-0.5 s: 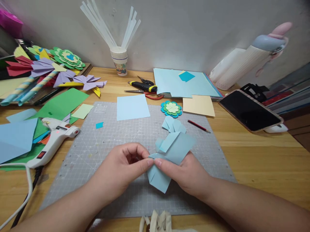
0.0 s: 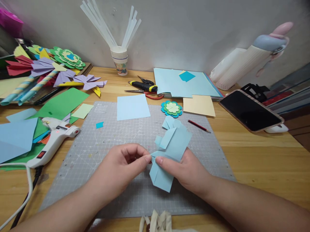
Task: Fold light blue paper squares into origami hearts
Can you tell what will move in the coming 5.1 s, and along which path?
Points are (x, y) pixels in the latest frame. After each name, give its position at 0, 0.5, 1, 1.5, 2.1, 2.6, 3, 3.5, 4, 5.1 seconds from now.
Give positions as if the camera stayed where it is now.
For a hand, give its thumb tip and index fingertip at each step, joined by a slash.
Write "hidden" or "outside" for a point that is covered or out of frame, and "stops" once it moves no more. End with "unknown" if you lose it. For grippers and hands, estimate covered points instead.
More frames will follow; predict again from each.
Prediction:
left hand: (156, 158)/(151, 167) (157, 162)/(147, 170) (156, 163)/(148, 167) (156, 159)/(151, 166) (153, 162)/(149, 166) (151, 166)/(147, 169) (156, 158)/(153, 164) (156, 160)/(152, 164) (157, 160)/(152, 166) (153, 161)/(147, 172)
right hand: (156, 160)/(158, 158) (156, 162)/(159, 163) (156, 163)/(157, 165) (154, 163)/(155, 164) (152, 165)/(153, 167) (151, 166)/(150, 169) (154, 160)/(152, 162) (155, 160)/(153, 166) (154, 161)/(154, 168) (153, 165)/(148, 168)

